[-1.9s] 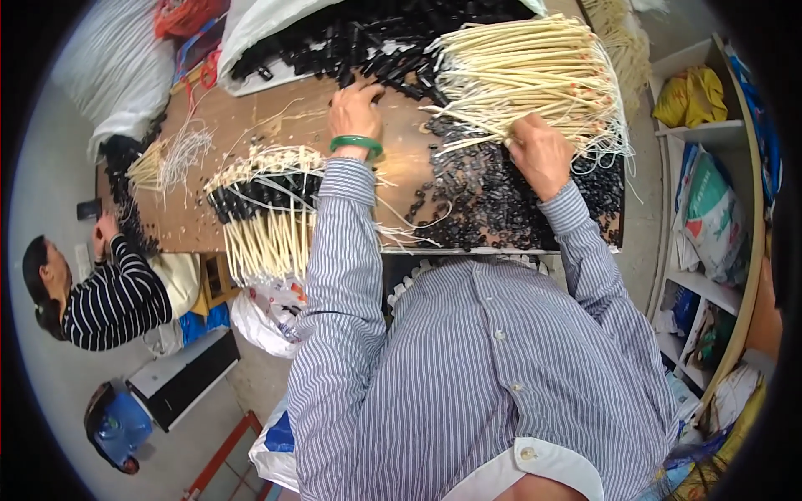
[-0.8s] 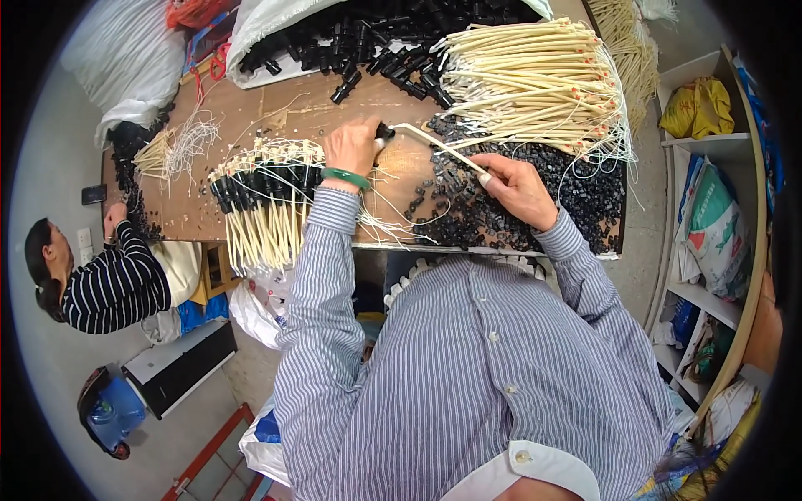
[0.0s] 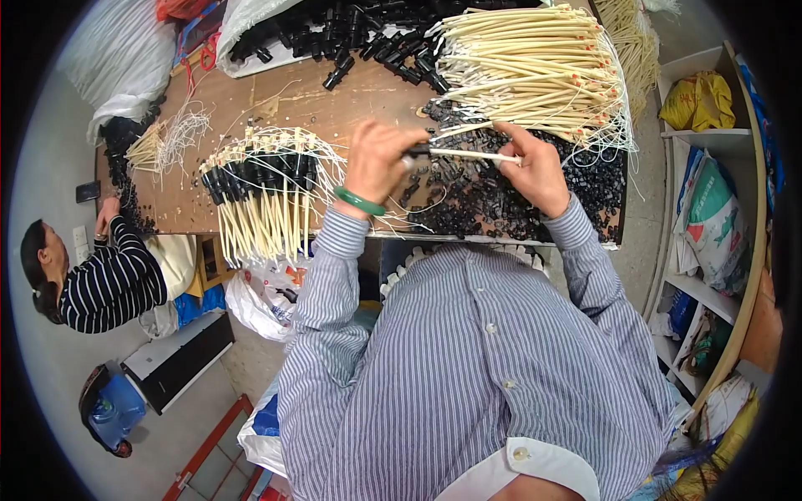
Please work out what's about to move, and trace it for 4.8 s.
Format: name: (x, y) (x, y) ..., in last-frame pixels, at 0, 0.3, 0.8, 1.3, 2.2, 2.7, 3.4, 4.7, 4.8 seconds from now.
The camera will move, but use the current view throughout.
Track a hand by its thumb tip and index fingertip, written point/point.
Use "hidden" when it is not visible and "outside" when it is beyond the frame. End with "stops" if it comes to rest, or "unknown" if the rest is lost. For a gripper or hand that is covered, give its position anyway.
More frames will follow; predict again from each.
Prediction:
black plastic connector: (415, 152) (395, 139) (421, 156) (433, 176) (438, 166) (441, 161) (448, 157) (204, 201) (190, 199)
cream tube with white string: (466, 154) (407, 124) (437, 143) (436, 182) (439, 161) (449, 157) (465, 151) (210, 190) (186, 188)
left hand: (416, 145)/(431, 132) (402, 161)/(399, 144) (406, 166)/(421, 144) (426, 184)/(446, 163) (435, 135)/(451, 126) (442, 161)/(448, 148) (441, 169)/(458, 150) (205, 206)/(197, 196) (190, 209)/(178, 196)
right hand: (503, 160)/(491, 132) (480, 166)/(475, 146) (461, 167)/(456, 157) (451, 181)/(444, 171) (488, 151)/(483, 146) (462, 160)/(462, 157) (476, 168)/(464, 150) (356, 174)/(341, 155) (352, 213)/(334, 197)

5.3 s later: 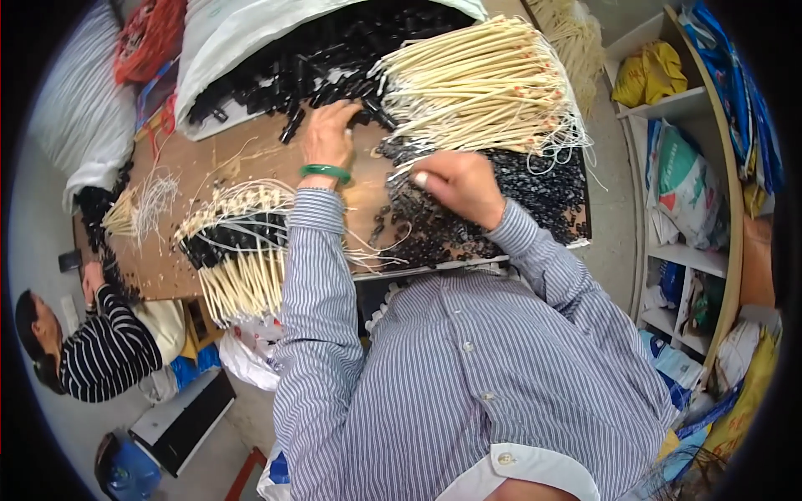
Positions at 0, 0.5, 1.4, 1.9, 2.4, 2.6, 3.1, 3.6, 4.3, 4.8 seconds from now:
black plastic connector: hidden (339, 156) (351, 184) (381, 199) (379, 213) (385, 217) (383, 228) hidden hidden (394, 216)
cream tube with white string: hidden (413, 127) (406, 187) (392, 178) (395, 199) (402, 202) (396, 235) (389, 254) (397, 232) (404, 213)
left hand: (340, 131)/(350, 108) (322, 172)/(328, 146) (353, 182)/(355, 170) (386, 207)/(383, 201) (366, 227)/(376, 206) (372, 229)/(384, 207) (383, 233)/(390, 213) (383, 220)/(390, 210) (407, 212)/(406, 192) (394, 222)/(398, 202)
right hand: (422, 173)/(415, 167) (465, 108)/(467, 108) (456, 191)/(446, 184) (423, 233)/(419, 228) (414, 213)/(409, 208) (410, 216)/(405, 210) (407, 226)/(399, 214) (424, 227)/(418, 225) (418, 213)/(411, 212) (419, 218)/(412, 209)

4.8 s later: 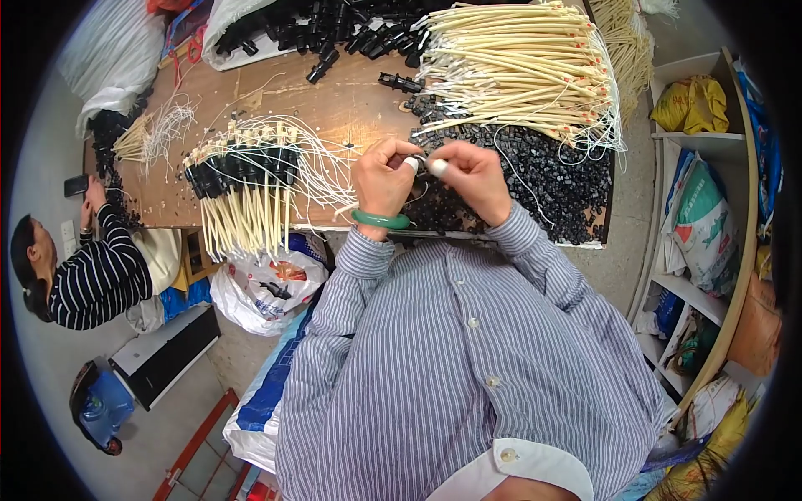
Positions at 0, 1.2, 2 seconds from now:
black plastic connector: (409, 162) (198, 166) hidden
cream tube with white string: (420, 159) (190, 213) hidden
black plastic connector: (400, 83) (400, 83) (379, 103)
left hand: (407, 167)/(415, 147) (198, 164)/(183, 148) (384, 107)/(394, 82)
right hand: (435, 166)/(430, 156) (376, 195)/(367, 180) (556, 56)/(553, 55)

